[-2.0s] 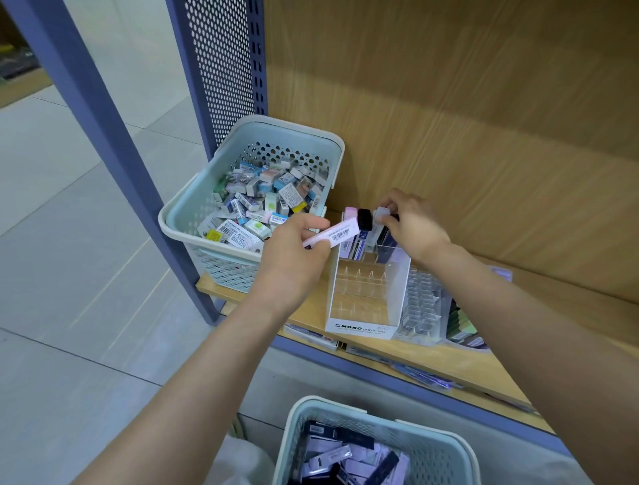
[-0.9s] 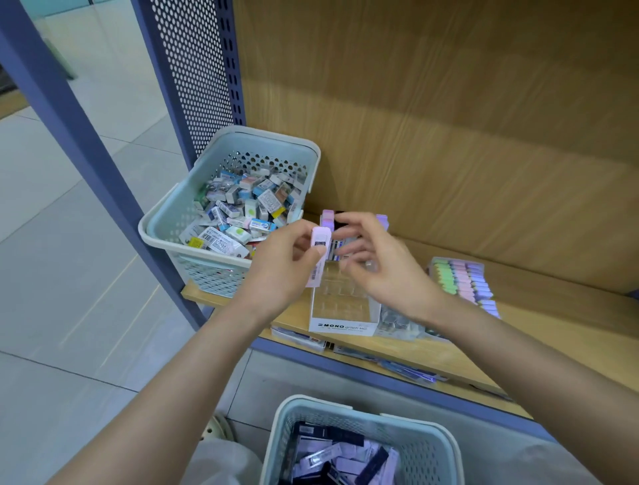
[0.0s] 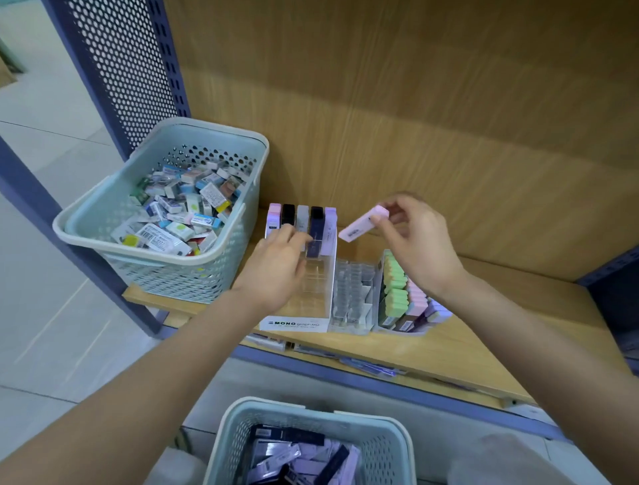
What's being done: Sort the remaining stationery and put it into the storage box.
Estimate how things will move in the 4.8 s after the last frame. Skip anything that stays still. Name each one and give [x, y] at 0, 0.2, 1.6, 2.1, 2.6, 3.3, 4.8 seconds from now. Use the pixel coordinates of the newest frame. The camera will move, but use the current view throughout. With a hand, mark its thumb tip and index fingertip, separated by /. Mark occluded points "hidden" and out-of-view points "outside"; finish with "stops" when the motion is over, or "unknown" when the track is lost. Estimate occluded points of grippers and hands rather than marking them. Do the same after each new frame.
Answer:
pink lead case: [363, 224] [349, 210] [327, 239] stops
black lead case: hidden hidden hidden outside outside [334, 462] outside
navy lead case: hidden hidden hidden hidden hidden [319, 470] outside
left hand: [303, 252]/[311, 229] [300, 259]/[309, 229] [285, 425]/[305, 397] outside/[280, 470] outside [322, 465]/[318, 460] outside
right hand: [376, 209]/[374, 210] [357, 199]/[356, 201] [348, 454]/[340, 428] outside/[300, 470] outside [317, 472]/[318, 460] outside

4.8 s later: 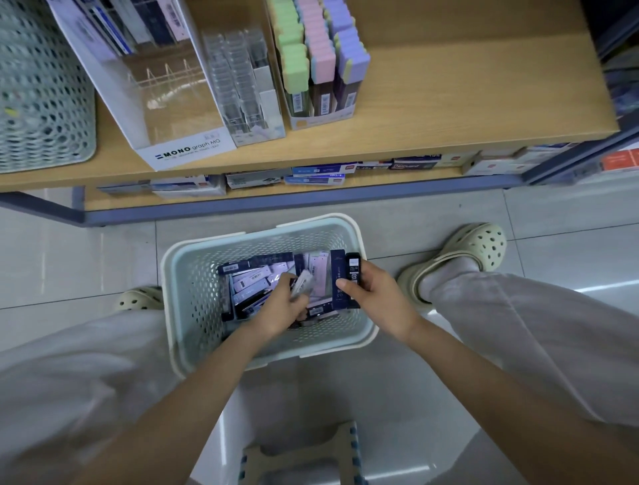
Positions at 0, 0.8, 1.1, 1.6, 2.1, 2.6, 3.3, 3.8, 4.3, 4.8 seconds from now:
black lead case: [353, 278] [324, 281] [290, 226] outside outside outside [89, 57] [67, 47] stops
navy lead case: [339, 279] [303, 275] [179, 213] outside outside outside outside outside outside [98, 45]
clear lead case: [302, 285] [270, 253] [87, 162] outside outside outside outside outside outside outside
frosted gray lead case: hidden [283, 240] [109, 133] outside outside hidden hidden hidden outside outside
navy lead case: hidden hidden [135, 280] outside outside outside outside outside outside outside
left hand: [310, 290]/[304, 285] [305, 249]/[305, 260] [158, 143]/[161, 174] outside outside outside outside outside outside outside
right hand: [337, 280]/[333, 269] [300, 276]/[312, 276] [269, 214]/[288, 212] outside outside outside [95, 41]/[85, 28] [78, 16]/outside outside [75, 14]/outside

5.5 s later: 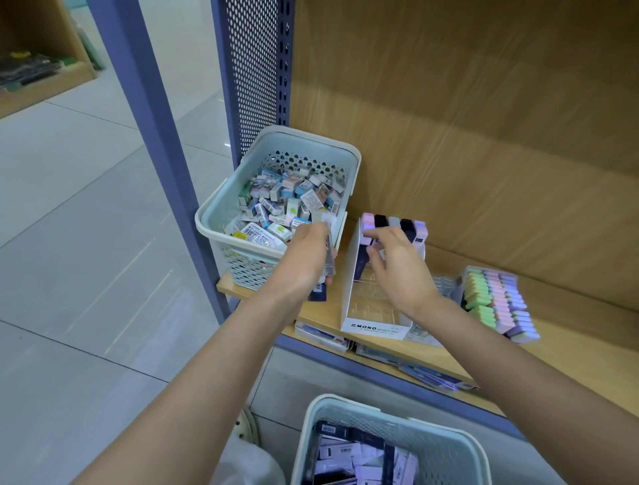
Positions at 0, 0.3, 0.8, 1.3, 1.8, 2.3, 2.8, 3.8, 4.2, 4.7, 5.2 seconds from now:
clear lead case: [326, 240] [358, 255] [489, 281] [460, 279] [459, 286] [448, 293] hidden hidden hidden hidden hidden
frosted gray lead case: [330, 255] [361, 276] [422, 253] [447, 252] [443, 252] [438, 255] [461, 277] [487, 286] [478, 275] [462, 284] [498, 280]
navy lead case: [318, 287] [334, 280] [397, 289] [419, 284] [417, 284] [414, 295] [421, 293] [451, 274] [432, 251] [442, 253] [451, 254]
left hand: [324, 225]/[335, 239] [376, 249]/[370, 248] [420, 243]/[427, 260] [449, 245]/[450, 255] [443, 245]/[445, 263] [424, 251]/[437, 266] [457, 280]/[456, 278] [488, 286]/[485, 281] [429, 248]/[449, 249] [436, 254]/[449, 255] [444, 253]/[463, 250]
right hand: [371, 244]/[365, 228] [376, 246]/[366, 231] [506, 273]/[507, 267] [465, 271]/[460, 266] [469, 271]/[463, 265] [457, 287]/[444, 285] [464, 270]/[452, 266] [470, 294]/[461, 263] [483, 264]/[479, 258] [466, 271]/[465, 267] [502, 257]/[497, 251]

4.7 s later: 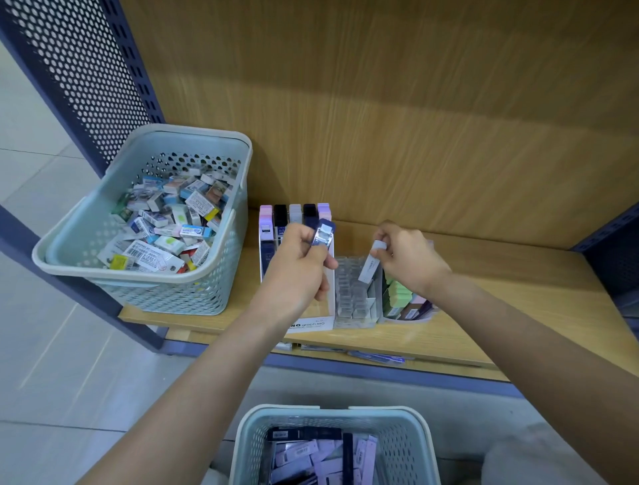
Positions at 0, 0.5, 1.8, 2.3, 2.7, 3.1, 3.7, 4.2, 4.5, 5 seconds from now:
frosted gray lead case: [372, 262] [400, 252] [299, 228] stops
navy lead case: [321, 239] [332, 238] [245, 224] [246, 228] [239, 227] [241, 227] [308, 257] [351, 251] [323, 237] [297, 246]
left hand: [318, 241]/[327, 241] [328, 238]/[342, 232] [238, 225]/[241, 214] [235, 225]/[244, 217] [227, 225]/[234, 218] [229, 226]/[234, 217] [301, 250]/[306, 252] [292, 284]/[303, 264] [276, 295]/[290, 259] [265, 326]/[280, 284]
right hand: [376, 247]/[376, 243] [402, 227]/[399, 221] [302, 214]/[296, 205] [304, 207]/[302, 205] [301, 207]/[296, 206] [310, 215]/[298, 214] [323, 272]/[314, 249] [355, 240]/[357, 242] [329, 224]/[328, 225] [300, 236]/[299, 228]

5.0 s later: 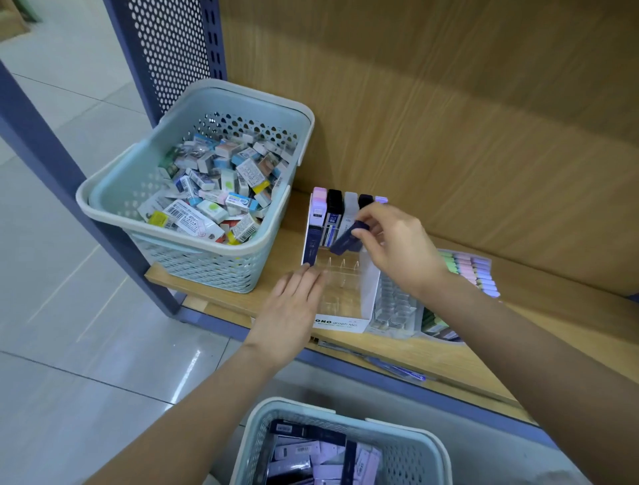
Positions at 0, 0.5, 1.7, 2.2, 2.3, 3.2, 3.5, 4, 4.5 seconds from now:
navy lead case: [348, 238] [313, 249] stops
left hand: [296, 316]/[319, 275] [286, 329]/[302, 313] outside/[302, 457] outside/[304, 454] outside/[305, 455] [372, 478]/[371, 474] outside outside outside
right hand: [356, 228]/[355, 219] [320, 239]/[317, 227] outside/[331, 457] outside/[333, 463] [335, 482]/[336, 468] outside outside outside outside

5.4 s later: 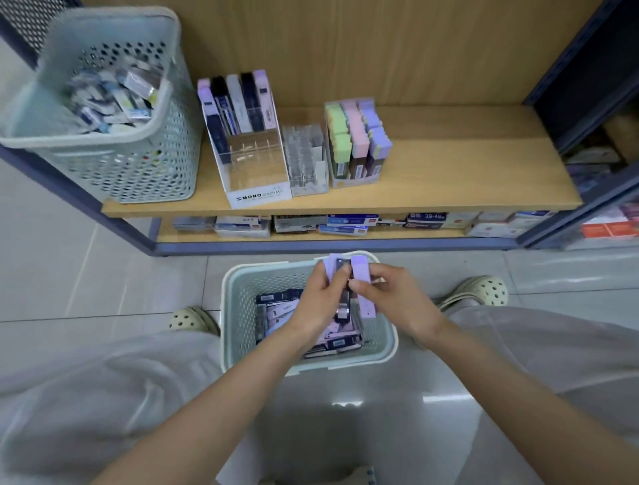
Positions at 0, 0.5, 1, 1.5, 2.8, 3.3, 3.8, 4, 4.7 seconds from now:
purple lead case: [363, 286] [317, 213] [237, 97] [258, 112] [170, 85] stops
black lead case: [343, 291] [241, 221] [175, 150] [171, 127] [181, 125] [225, 106] [208, 133] [210, 134] [159, 109]
pale lavender lead cases: [329, 270] [232, 190] [160, 126] [157, 105] [166, 122] [156, 146] [108, 111] [108, 109] [142, 130]
left hand: [345, 262]/[350, 269] [250, 182]/[253, 190] [174, 115]/[178, 115] [166, 90]/[168, 98] [170, 99]/[180, 99] [145, 122]/[151, 121] [107, 84]/[108, 79] [103, 83]/[110, 82] [175, 128]/[163, 122]
right hand: [348, 278]/[340, 277] [316, 205]/[320, 208] [262, 93]/[255, 96] [278, 98]/[275, 96] [190, 159]/[192, 152] [232, 97]/[233, 95] [218, 116]/[215, 110] [221, 127]/[218, 124] [177, 149]/[169, 137]

